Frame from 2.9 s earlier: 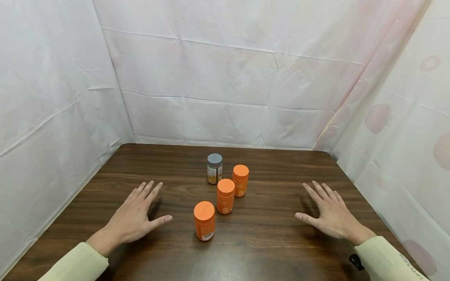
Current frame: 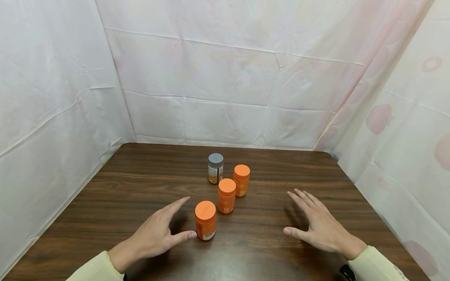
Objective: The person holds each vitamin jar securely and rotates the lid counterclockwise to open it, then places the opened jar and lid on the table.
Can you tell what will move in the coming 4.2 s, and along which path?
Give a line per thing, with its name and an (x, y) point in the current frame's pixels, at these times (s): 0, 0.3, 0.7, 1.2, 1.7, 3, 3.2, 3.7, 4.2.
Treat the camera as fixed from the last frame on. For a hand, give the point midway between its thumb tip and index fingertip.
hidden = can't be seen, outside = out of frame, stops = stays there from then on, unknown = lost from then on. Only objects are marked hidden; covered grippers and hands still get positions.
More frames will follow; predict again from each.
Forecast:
orange jar lid: (205, 211) (205, 211) (205, 211) (205, 211) (205, 211) (206, 210) (206, 210) (208, 211) (214, 214)
left hand: (190, 216) (193, 218) (197, 220) (202, 223) (206, 223) (210, 225) (210, 226) (211, 227) (215, 230)
right hand: (287, 211) (285, 212) (283, 214) (281, 217) (278, 219) (271, 224) (268, 224) stops

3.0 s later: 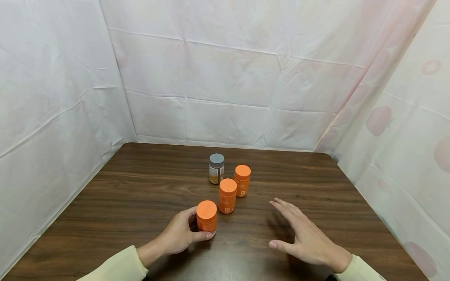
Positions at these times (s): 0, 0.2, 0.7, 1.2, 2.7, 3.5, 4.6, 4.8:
orange vitamin jar: (207, 225) (207, 225) (208, 225) (212, 225) (219, 228) (223, 230) (227, 233) (228, 233)
orange jar lid: (207, 210) (207, 210) (209, 211) (215, 213) (230, 219) (236, 222) (244, 227) (244, 227)
left hand: (211, 225) (211, 225) (212, 227) (216, 229) (224, 235) (228, 237) (233, 242) (234, 243)
right hand: (271, 223) (269, 224) (267, 225) (266, 225) (256, 225) (249, 228) (241, 229) (240, 229)

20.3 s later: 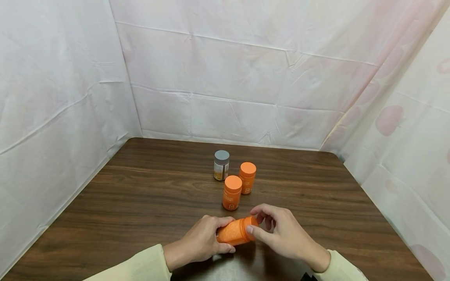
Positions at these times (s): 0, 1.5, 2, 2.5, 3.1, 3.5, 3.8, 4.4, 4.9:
orange vitamin jar: (233, 232) (234, 232) (234, 232) (235, 231) (234, 229) (233, 227) (233, 226) (229, 221) (227, 218)
orange jar lid: (252, 226) (256, 226) (262, 226) (264, 224) (266, 221) (267, 218) (269, 216) (273, 210) (277, 204)
left hand: (237, 243) (237, 243) (237, 242) (237, 241) (236, 240) (235, 238) (236, 234) (232, 227) (231, 225)
right hand: (248, 224) (254, 231) (260, 231) (261, 227) (266, 226) (266, 221) (268, 221) (271, 215) (277, 208)

